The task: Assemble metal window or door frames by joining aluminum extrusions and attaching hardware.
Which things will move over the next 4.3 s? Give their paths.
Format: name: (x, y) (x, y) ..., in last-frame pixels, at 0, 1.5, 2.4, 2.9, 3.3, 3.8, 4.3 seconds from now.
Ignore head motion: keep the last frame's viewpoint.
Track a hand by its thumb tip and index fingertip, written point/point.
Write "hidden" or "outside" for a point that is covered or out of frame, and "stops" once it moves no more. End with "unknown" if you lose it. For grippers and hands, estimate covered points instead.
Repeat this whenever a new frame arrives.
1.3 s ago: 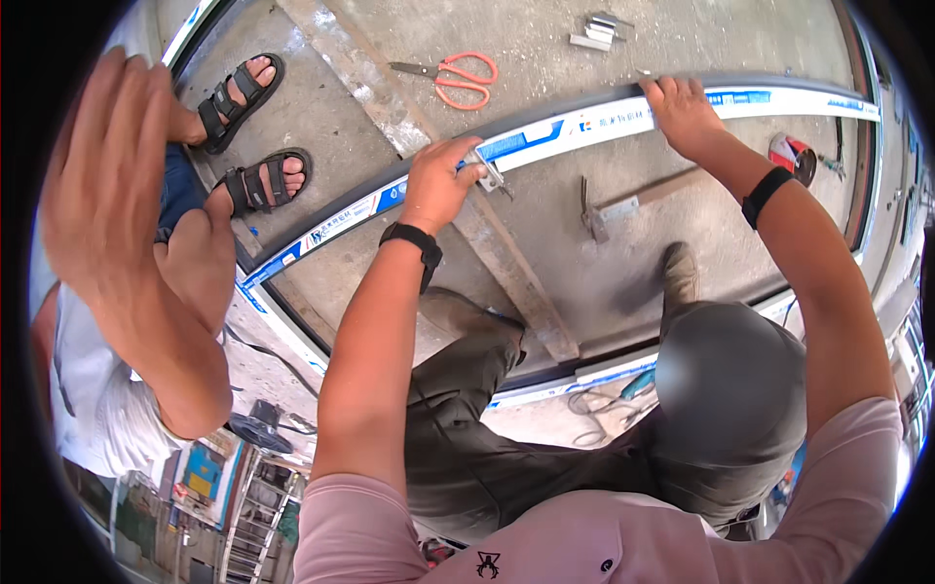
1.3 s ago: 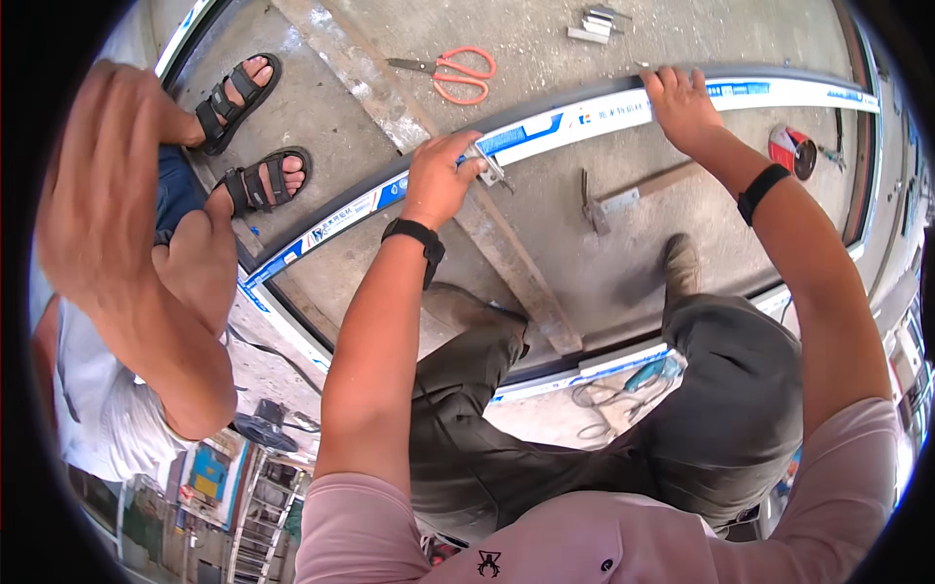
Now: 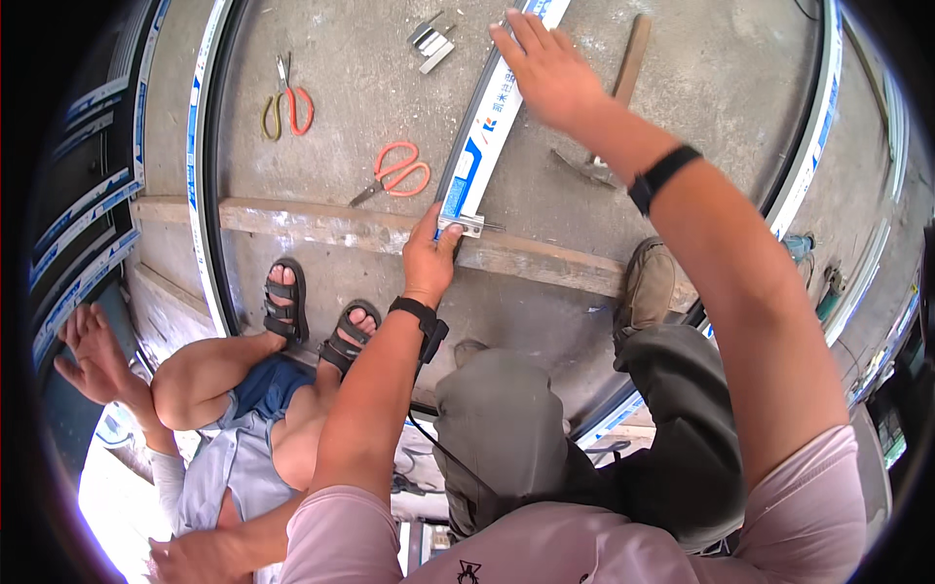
wooden-handled claw hammer: (619, 99) (619, 99) (603, 121) (584, 175) (615, 191) (568, 278) (499, 298)
small aluminum bracket with screws: (469, 226) (460, 216) (460, 214) (459, 215) (458, 212) stops
left hand: (454, 224)/(440, 203) (449, 217)/(484, 168) (446, 220)/(480, 170) stops
right hand: (525, 76)/(505, 31) (453, 223)/(477, 183) (602, 163)/(616, 140) (565, 174)/(561, 162) (596, 196)/(599, 183) (550, 267)/(568, 259) (487, 282)/(499, 267)

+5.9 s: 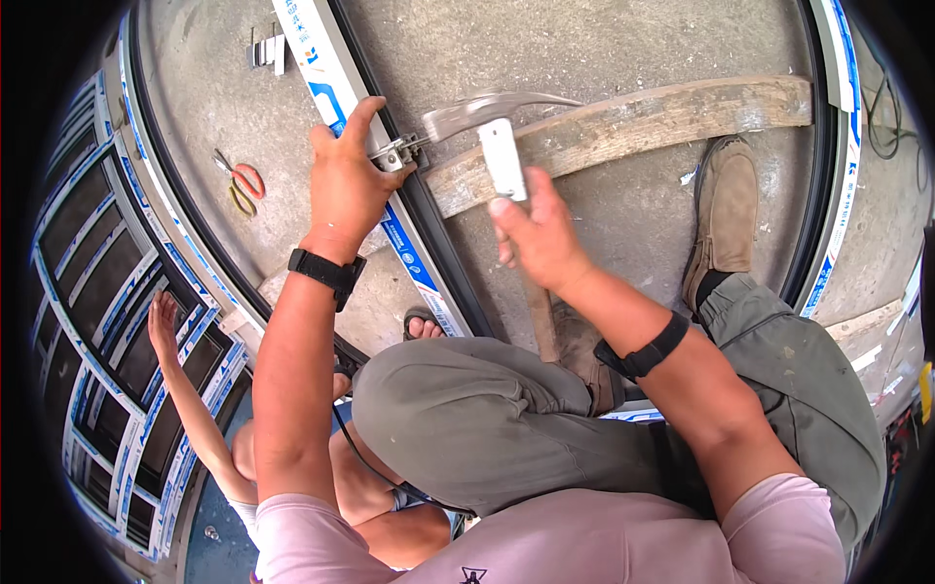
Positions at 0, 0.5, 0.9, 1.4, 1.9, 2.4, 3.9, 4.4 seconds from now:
wooden-handled claw hammer: (519, 219) (582, 197) (540, 183) (610, 51) (571, 9) (579, 7) (262, 111) (265, 165)
small aluminum bracket with screws: (394, 155) (395, 152) (397, 157) (401, 152) (407, 160) (415, 166) (269, 129) (269, 129)
left hand: (400, 167)/(376, 102) (399, 164)/(376, 100) (398, 170)/(379, 105) (403, 167)/(379, 102) (408, 180)/(384, 109) (416, 175)/(404, 150) (258, 103)/(285, 102) (300, 170)/(306, 176)
right hand: (493, 194)/(506, 188) (553, 177)/(565, 165) (512, 162)/(525, 152) (556, 11)/outside (565, 66)/(595, 35) (578, 87)/(602, 70) (424, 184)/(384, 85) (850, 234)/(846, 193)

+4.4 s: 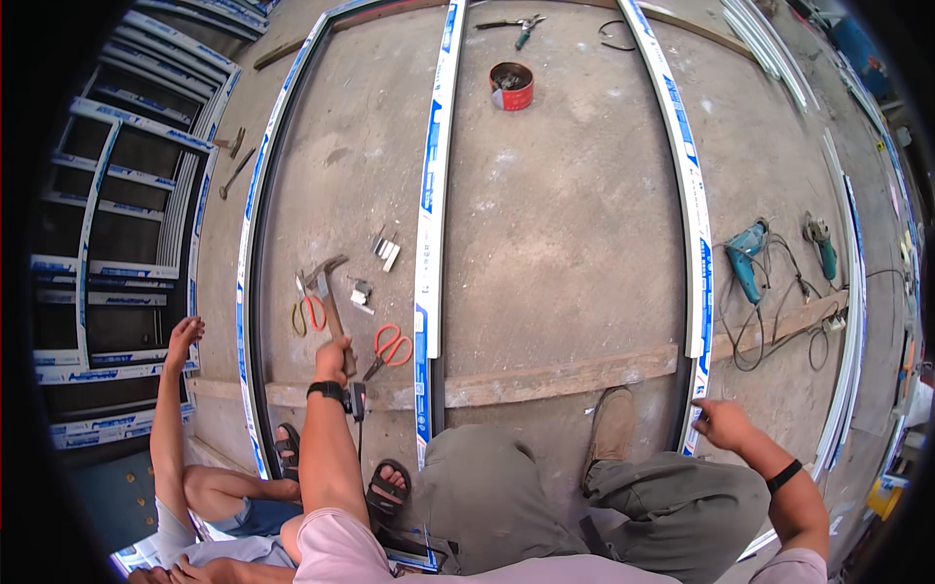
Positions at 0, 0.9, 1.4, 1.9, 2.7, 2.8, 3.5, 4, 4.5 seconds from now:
wooden-handled claw hammer: (330, 308) (361, 323) stops
left hand: (355, 330)/(356, 336) (387, 453)/(374, 428) (331, 389)/(329, 389) outside outside outside outside outside outside
right hand: (700, 427)/(700, 405) (785, 523)/(779, 503) (896, 366)/(879, 361) (901, 174)/(884, 187) outside outside outside outside outside

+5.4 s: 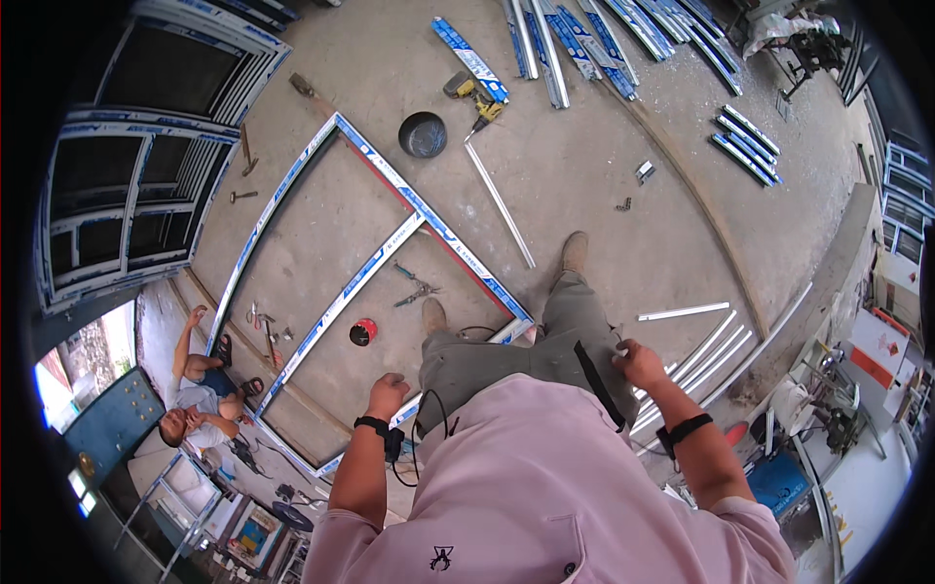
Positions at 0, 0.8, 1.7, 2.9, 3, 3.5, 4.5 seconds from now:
left hand: (407, 383)/(403, 378) (495, 273)/(482, 270) (497, 88)/(497, 99) (626, 134)/(617, 137) (643, 132)/(632, 136) (757, 131)/(749, 148) (540, 80)/(530, 86)
right hand: (616, 364)/(623, 352) (707, 275)/(702, 266) (713, 138)/(706, 135) (737, 105)/(733, 100) (740, 112)/(735, 108) (763, 101)/(758, 102) (651, 78)/(648, 76)

